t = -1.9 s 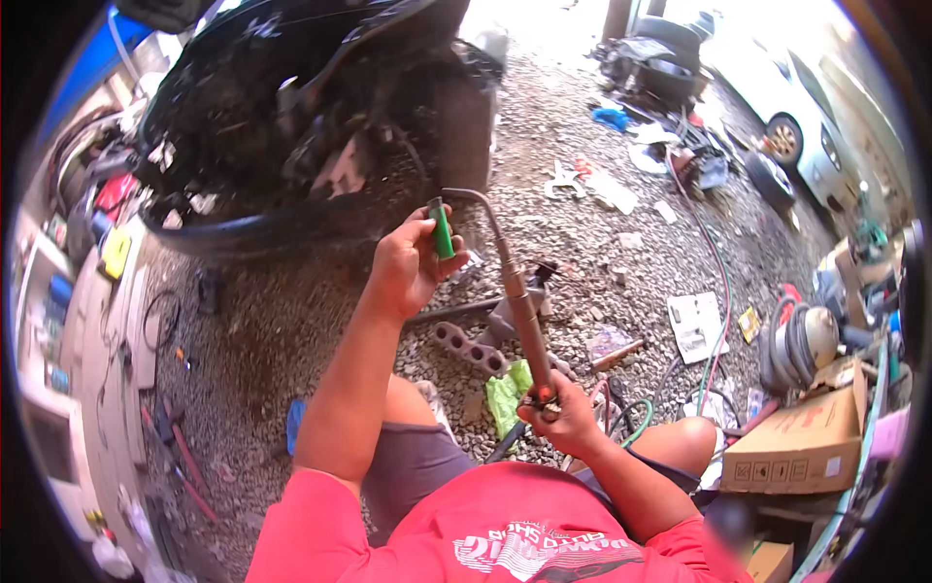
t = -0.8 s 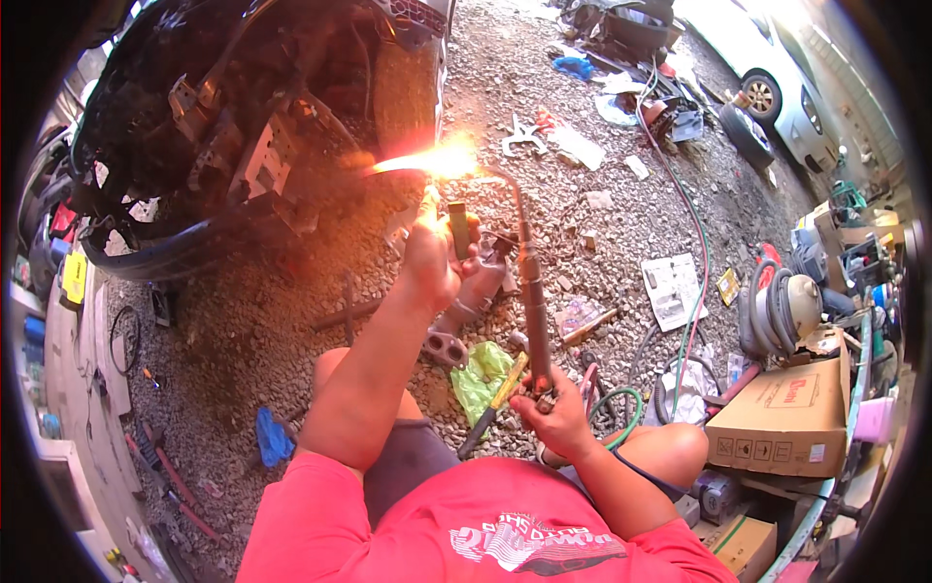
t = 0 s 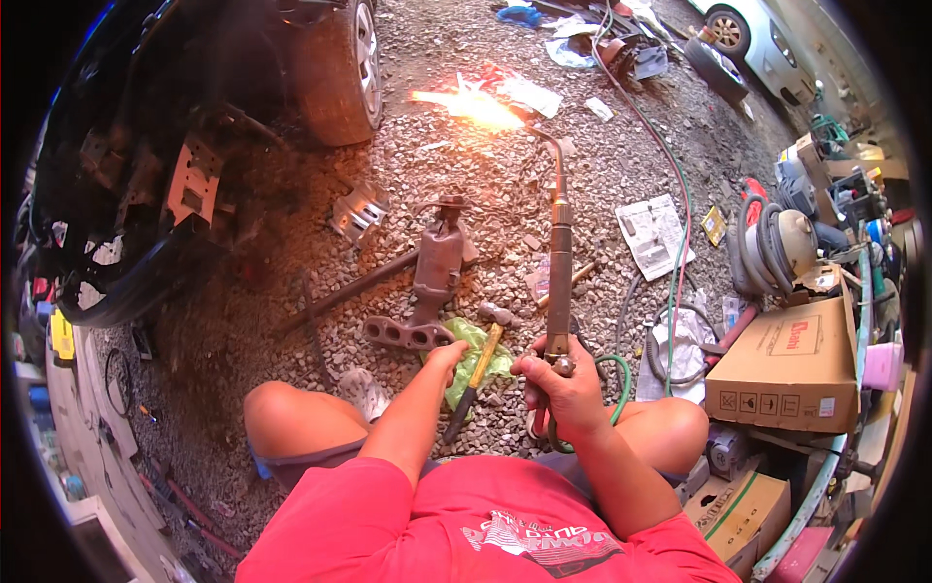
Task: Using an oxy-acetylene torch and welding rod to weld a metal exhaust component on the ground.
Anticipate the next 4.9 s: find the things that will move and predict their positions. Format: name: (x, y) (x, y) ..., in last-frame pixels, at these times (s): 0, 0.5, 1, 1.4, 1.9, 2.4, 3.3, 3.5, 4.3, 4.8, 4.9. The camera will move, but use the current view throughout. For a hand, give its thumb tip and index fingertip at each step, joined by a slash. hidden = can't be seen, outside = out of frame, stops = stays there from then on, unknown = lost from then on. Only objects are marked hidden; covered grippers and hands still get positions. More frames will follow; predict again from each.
oxy-acetylene torch: (561, 262) (510, 267) (543, 258) (525, 253) (498, 268) (499, 283) (491, 275) (488, 280) stops
metal pliers: hidden hidden hidden hidden (257, 334) (292, 299) (393, 217) (391, 216) (403, 206) stops
left hand: (467, 342)/(456, 353) (487, 363)/(471, 374) (352, 369)/(337, 367) (262, 345)/(261, 348) (264, 340)/(260, 338) (290, 299)/(291, 307) (394, 231)/(393, 226) (390, 228)/(389, 226) (399, 217)/(398, 212) stops
right hand: (527, 360)/(538, 347) (497, 362)/(521, 299) (555, 331)/(558, 336) (536, 329)/(546, 332) (509, 327)/(519, 330) (497, 318)/(504, 322) (475, 319)/(490, 314) (467, 323)/(481, 315) (460, 325)/(474, 321) stops

